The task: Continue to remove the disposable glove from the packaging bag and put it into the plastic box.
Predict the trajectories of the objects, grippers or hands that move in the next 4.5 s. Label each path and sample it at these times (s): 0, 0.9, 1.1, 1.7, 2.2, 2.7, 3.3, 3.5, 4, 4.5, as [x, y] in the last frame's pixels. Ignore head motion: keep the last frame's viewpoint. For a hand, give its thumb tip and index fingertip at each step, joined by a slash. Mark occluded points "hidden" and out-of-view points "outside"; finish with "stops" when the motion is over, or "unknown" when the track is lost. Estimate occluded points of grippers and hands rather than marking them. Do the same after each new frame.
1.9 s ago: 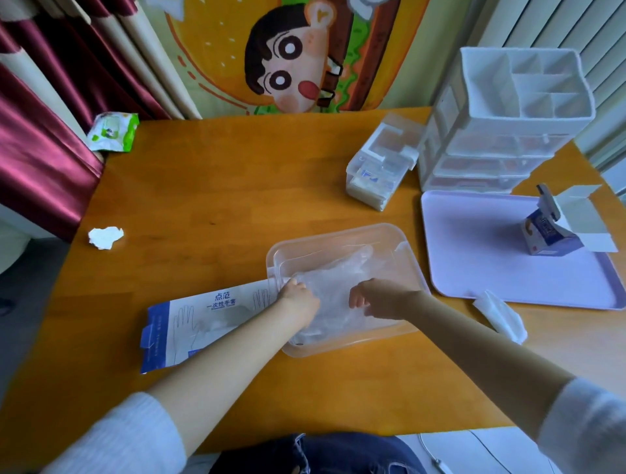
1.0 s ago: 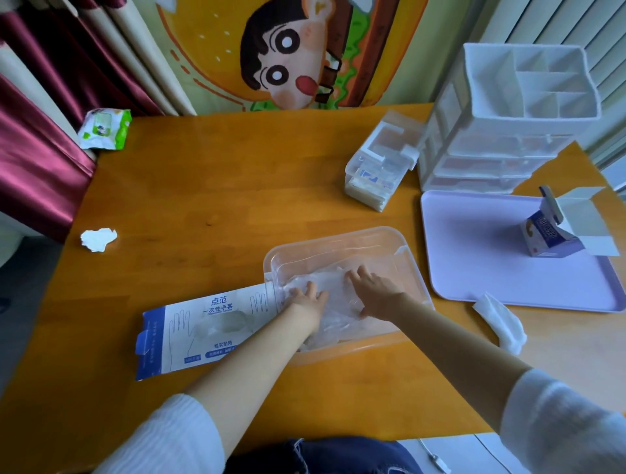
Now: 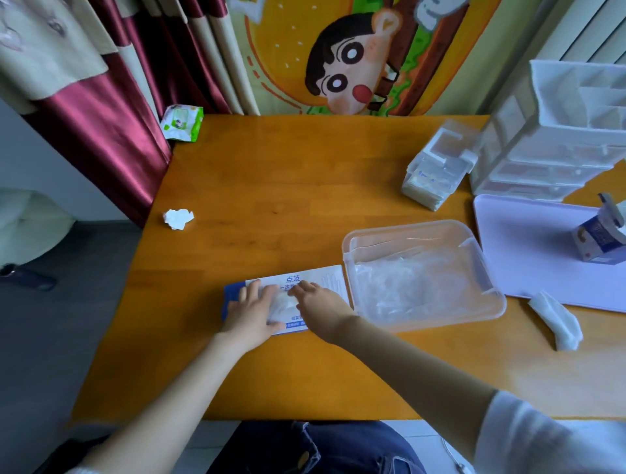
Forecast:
clear disposable glove: hidden hidden hidden [296, 295] [295, 297] [289, 300] [302, 285] [299, 284] [348, 254] [380, 255]
left hand: [285, 319]/[278, 284] [289, 316]/[279, 280] [290, 315]/[279, 280] [293, 317]/[282, 280] [296, 310]/[289, 272] [292, 318]/[289, 277] [292, 319]/[287, 278] [293, 320]/[289, 275] [286, 285]/[292, 266] [371, 279]/[374, 263]
right hand: [305, 300]/[290, 284] [317, 295]/[303, 286] [292, 294]/[296, 281] [316, 279]/[311, 281] [313, 298]/[302, 287] [300, 299]/[297, 302] [307, 270]/[318, 264] [317, 281]/[316, 290] [375, 240]/[384, 255] [397, 252]/[395, 283]

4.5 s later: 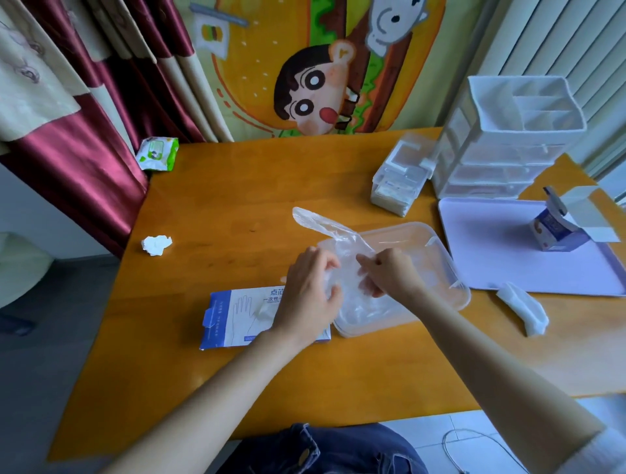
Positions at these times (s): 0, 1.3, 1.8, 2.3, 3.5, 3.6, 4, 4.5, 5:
clear disposable glove: [344, 259] [400, 285] [409, 192] [380, 269] [373, 289] [376, 290] [378, 285] stops
left hand: [337, 282]/[337, 266] [388, 262]/[383, 223] [376, 191]/[387, 160] [348, 303]/[356, 285] [351, 305]/[357, 281] [356, 288]/[364, 269] [285, 280]/[290, 261] [277, 327]/[266, 288] [281, 323]/[267, 286]
right hand: [362, 255]/[363, 285] [392, 245]/[398, 256] [442, 193]/[437, 186] [410, 281]/[379, 280] [391, 293]/[379, 267] [384, 279]/[374, 264] [325, 291]/[306, 279] [283, 311]/[276, 295] [298, 297]/[290, 297]

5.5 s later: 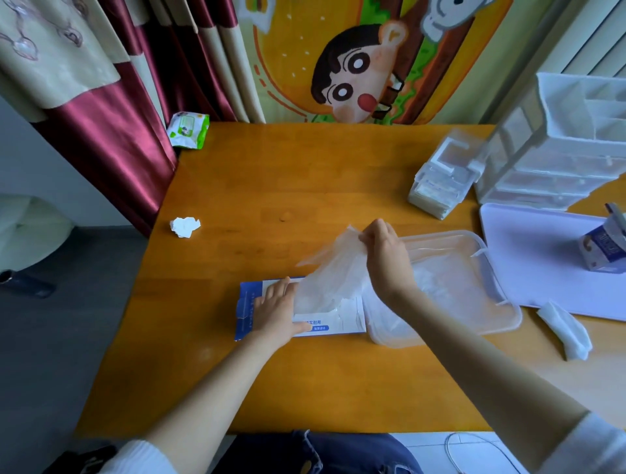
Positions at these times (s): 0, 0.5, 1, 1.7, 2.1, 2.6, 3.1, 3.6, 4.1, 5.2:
clear disposable glove: [335, 272] [371, 255] [359, 287] [386, 276] [402, 281] [423, 282] [441, 287] [499, 218] [439, 283] [414, 291]
clear disposable glove: hidden hidden hidden [317, 264] [310, 282] [329, 292] stops
left hand: [311, 321]/[294, 276] [337, 262]/[337, 250] [341, 250]/[340, 264] [301, 262]/[300, 267] [327, 329]/[329, 301] [370, 261]/[364, 226] [415, 238]/[414, 241] [432, 197]/[438, 194] [395, 285]/[407, 289] [375, 326]/[389, 284]
right hand: [369, 233]/[367, 241] [397, 219]/[398, 229] [371, 253]/[369, 241] [391, 262]/[387, 276] [402, 258]/[401, 279] [421, 271]/[413, 280] [453, 253]/[429, 241] [495, 202]/[493, 199] [449, 294]/[420, 281] [428, 317]/[409, 268]

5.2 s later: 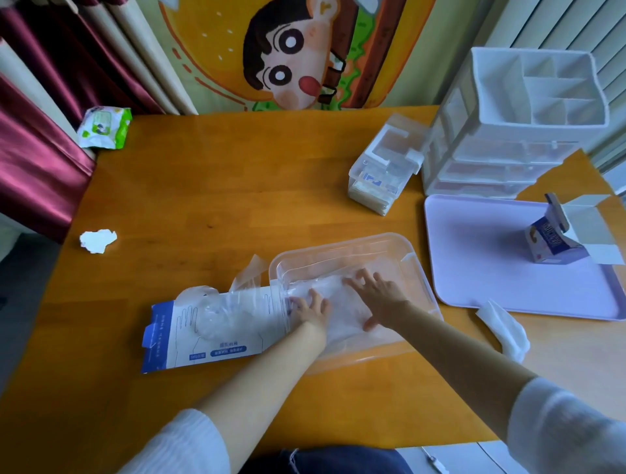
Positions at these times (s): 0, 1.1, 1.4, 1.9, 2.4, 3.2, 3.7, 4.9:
clear disposable glove: [340, 303] [320, 316] [320, 316] hidden hidden hidden hidden hidden
clear disposable glove: [225, 308] [234, 298] [227, 304] [274, 285] [287, 312] [320, 305] [379, 248] [339, 302]
left hand: [307, 339]/[324, 292] [232, 329]/[225, 294] [228, 329]/[223, 294] [238, 301]/[241, 286] [275, 293]/[287, 291] [314, 291]/[308, 234] [355, 212]/[345, 214] [319, 314]/[334, 291]
right hand: [363, 326]/[345, 273] [237, 313]/[243, 307] [252, 283]/[245, 296] [306, 257]/[314, 283] [307, 280]/[310, 234] [322, 286]/[314, 272] [363, 222]/[366, 207] [348, 302]/[336, 281]

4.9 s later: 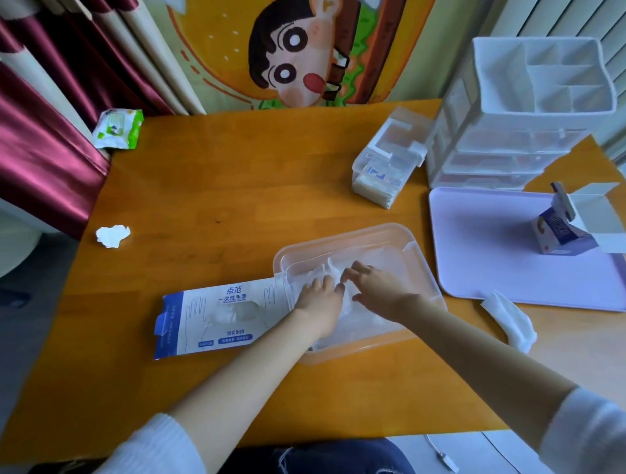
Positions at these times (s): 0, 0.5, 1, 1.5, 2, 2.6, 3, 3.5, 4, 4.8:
blue and white glove package: [223, 317] [223, 317] [223, 317] [212, 318] stops
left hand: [323, 304]/[337, 282] [293, 323]/[318, 281] [240, 291]/[250, 276] [220, 327]/[212, 292] [220, 326]/[212, 292] [220, 332]/[211, 292] [221, 327]/[205, 288] [226, 330]/[207, 281] [226, 331]/[207, 280] [227, 332]/[206, 286]
right hand: [351, 293]/[339, 272] [352, 320]/[333, 271] [277, 279]/[260, 267] [240, 321]/[231, 303] [228, 310]/[227, 306] [224, 311]/[220, 311] [241, 304]/[227, 291] [232, 319]/[219, 309] [211, 313]/[219, 296] [229, 319]/[217, 303]

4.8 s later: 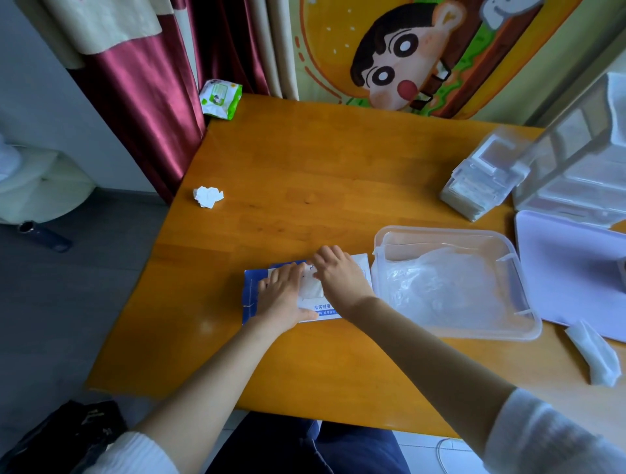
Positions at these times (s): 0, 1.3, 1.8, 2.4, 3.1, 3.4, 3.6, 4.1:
clear disposable glove: [311, 282] [350, 249] [389, 289] [428, 299] [438, 304] [444, 300] [447, 291] [484, 214]
left hand: [317, 307]/[301, 260] [318, 308]/[302, 258] [379, 269]/[380, 220] [447, 269]/[409, 266] [447, 264]/[447, 265] [434, 247]/[442, 254] [438, 229]/[445, 233] [427, 241]/[429, 245]
right hand: [324, 295]/[317, 277] [398, 212]/[383, 206] [414, 241]/[403, 237] [464, 252]/[467, 223] [478, 265]/[453, 250] [469, 266]/[463, 224] [461, 264]/[474, 256] [532, 257]/[500, 250]

